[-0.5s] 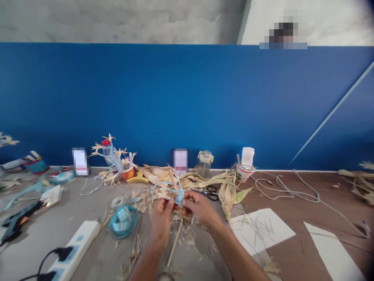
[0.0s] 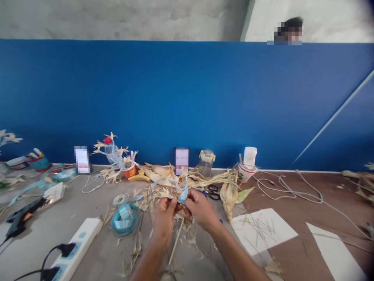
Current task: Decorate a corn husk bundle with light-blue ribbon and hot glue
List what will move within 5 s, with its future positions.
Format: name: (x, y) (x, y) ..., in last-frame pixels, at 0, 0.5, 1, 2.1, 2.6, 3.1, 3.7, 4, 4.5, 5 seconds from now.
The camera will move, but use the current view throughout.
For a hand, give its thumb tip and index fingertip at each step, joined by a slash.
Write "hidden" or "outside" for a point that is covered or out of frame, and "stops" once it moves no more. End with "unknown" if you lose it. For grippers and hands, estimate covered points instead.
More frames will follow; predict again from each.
left hand: (178, 197)/(177, 200) (175, 197)/(176, 199) (176, 197)/(173, 197) (172, 196)/(172, 196) (172, 195)/(171, 195) (173, 195)/(172, 196) (175, 197)/(175, 198) (175, 197)/(175, 198) (173, 197)/(173, 196) (175, 197)/(175, 198)
right hand: (186, 202)/(183, 201) (182, 202)/(182, 200) (181, 201)/(182, 198) (180, 198)/(183, 197) (181, 197)/(184, 196) (181, 197)/(182, 198) (181, 202)/(182, 201) (179, 199)/(182, 200) (179, 198)/(183, 200) (177, 195)/(176, 196)

